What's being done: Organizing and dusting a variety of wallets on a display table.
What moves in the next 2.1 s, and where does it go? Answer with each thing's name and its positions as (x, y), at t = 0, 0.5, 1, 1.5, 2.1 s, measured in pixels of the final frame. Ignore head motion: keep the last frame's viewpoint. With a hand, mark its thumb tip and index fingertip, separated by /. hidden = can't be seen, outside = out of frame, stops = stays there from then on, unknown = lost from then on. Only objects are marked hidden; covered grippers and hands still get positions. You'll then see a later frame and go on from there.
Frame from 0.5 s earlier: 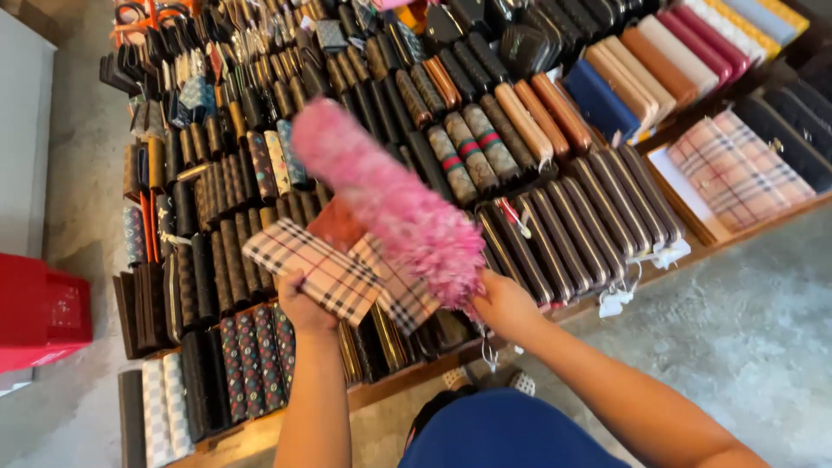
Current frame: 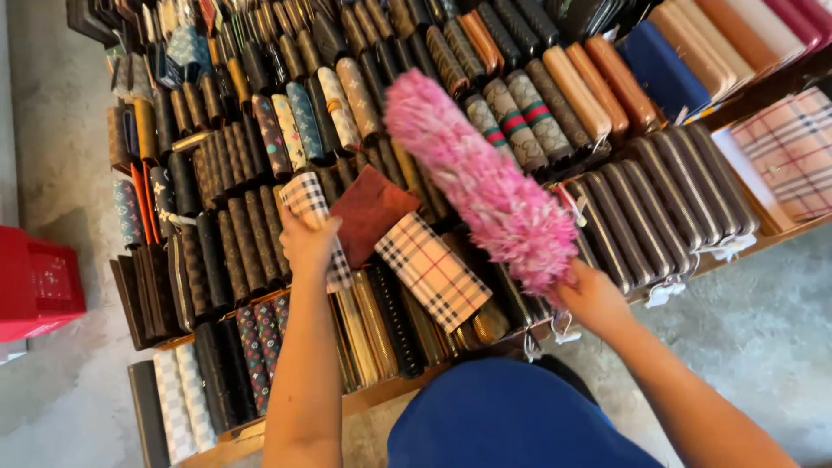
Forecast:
pink fluffy duster: (484, 185) (467, 190) (405, 246) (499, 146) (396, 210)
beige plaid wallet: (433, 270) (446, 270) (409, 247) (372, 224) (395, 257)
left hand: (338, 222)/(283, 207) (449, 282)/(404, 211) (341, 219)/(350, 206) (304, 196)/(305, 188) (360, 211)/(369, 193)
right hand: (559, 289)/(564, 280) (533, 294)/(533, 280) (527, 304)/(525, 287) (544, 257)/(555, 254) (508, 270)/(513, 263)

